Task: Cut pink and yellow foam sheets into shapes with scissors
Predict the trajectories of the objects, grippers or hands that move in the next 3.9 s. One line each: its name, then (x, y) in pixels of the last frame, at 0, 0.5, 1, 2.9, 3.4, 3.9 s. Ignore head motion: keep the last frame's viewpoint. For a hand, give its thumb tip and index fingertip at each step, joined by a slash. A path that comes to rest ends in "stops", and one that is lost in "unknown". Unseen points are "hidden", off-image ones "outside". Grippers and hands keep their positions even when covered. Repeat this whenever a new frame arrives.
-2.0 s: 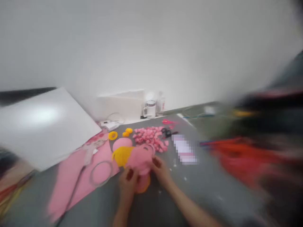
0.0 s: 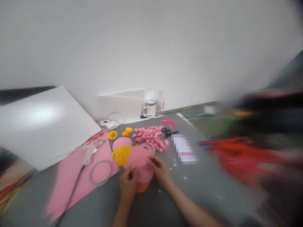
smartphone: (185, 149) (185, 149) (186, 153) hidden (83, 161) (89, 169)
left hand: (138, 169)/(136, 176) (136, 167)/(135, 167) (135, 167)/(135, 167) (136, 168)/(138, 165) (136, 166)/(138, 164) unknown
right hand: (148, 161)/(147, 161) (151, 163)/(149, 160) (188, 165)/(196, 158) unknown

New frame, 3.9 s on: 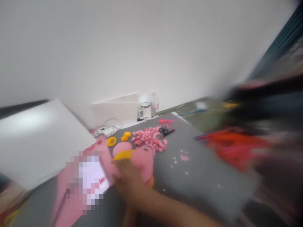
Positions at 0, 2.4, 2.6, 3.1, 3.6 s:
smartphone: (93, 178) (87, 172) (88, 170) (87, 179) (87, 179)
thin translucent ring: (148, 151) (143, 146) (152, 146) (152, 162) (153, 161)
right hand: (115, 178)/(114, 163) (142, 152)/(139, 151) (152, 153)/(151, 153) (159, 171)/(155, 167) (161, 166)/(158, 159)

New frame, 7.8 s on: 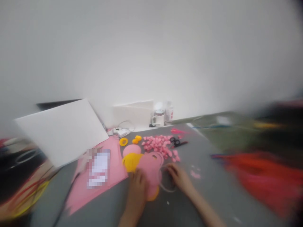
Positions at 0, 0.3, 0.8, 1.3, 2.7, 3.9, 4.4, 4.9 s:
stack of pink foam circles: (150, 173) (150, 173) (149, 187) (155, 194) (150, 179) (149, 175) stops
stack of yellow foam circles: (131, 162) (133, 161) (138, 165) (139, 176) (135, 167) stops
yellow foam circle: (154, 195) (154, 195) (154, 195) (154, 195) (160, 197) (161, 189) stops
thin translucent ring: (168, 178) (180, 187) (183, 187) stops
left hand: (144, 182)/(146, 173) (136, 169)/(135, 161) (132, 163)/(131, 156) (137, 170)/(136, 161) (149, 198)/(139, 176) (143, 191)/(141, 179) (143, 193)/(141, 181) (142, 193)/(142, 182)
right hand: (169, 168)/(165, 169) (172, 172)/(165, 171) (158, 176)/(153, 165) (154, 180)/(152, 160) (156, 177)/(153, 159) (174, 159)/(174, 156) (175, 157)/(175, 159) (181, 147)/(174, 141)

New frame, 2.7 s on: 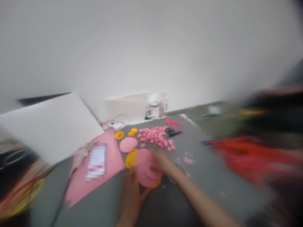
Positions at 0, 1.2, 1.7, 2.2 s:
yellow foam circle: (156, 183) (157, 176) stops
left hand: (146, 185)/(136, 166) (140, 180)/(138, 169) stops
right hand: (152, 166)/(149, 150) (168, 148)/(168, 146) (169, 146)/(169, 149) (175, 137)/(168, 131)

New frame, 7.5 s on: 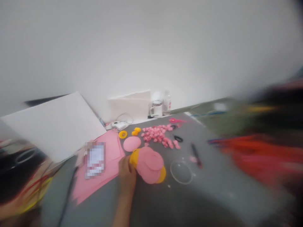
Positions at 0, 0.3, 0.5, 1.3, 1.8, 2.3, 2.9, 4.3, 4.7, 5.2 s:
thin translucent ring: (181, 172) (181, 172) (181, 172) (174, 162) (172, 157) (172, 157) (176, 172) stops

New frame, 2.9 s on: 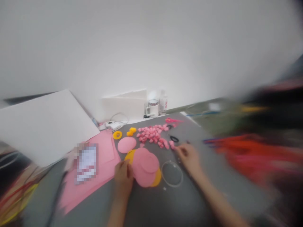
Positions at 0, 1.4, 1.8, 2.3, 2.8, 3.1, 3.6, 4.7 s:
right hand: (176, 149)/(177, 152) (176, 147)/(174, 148) (176, 146)/(175, 146) (175, 147)/(173, 145) (173, 143)/(172, 143) (174, 144)/(172, 143) (174, 143)/(172, 145) (171, 141)/(171, 137)

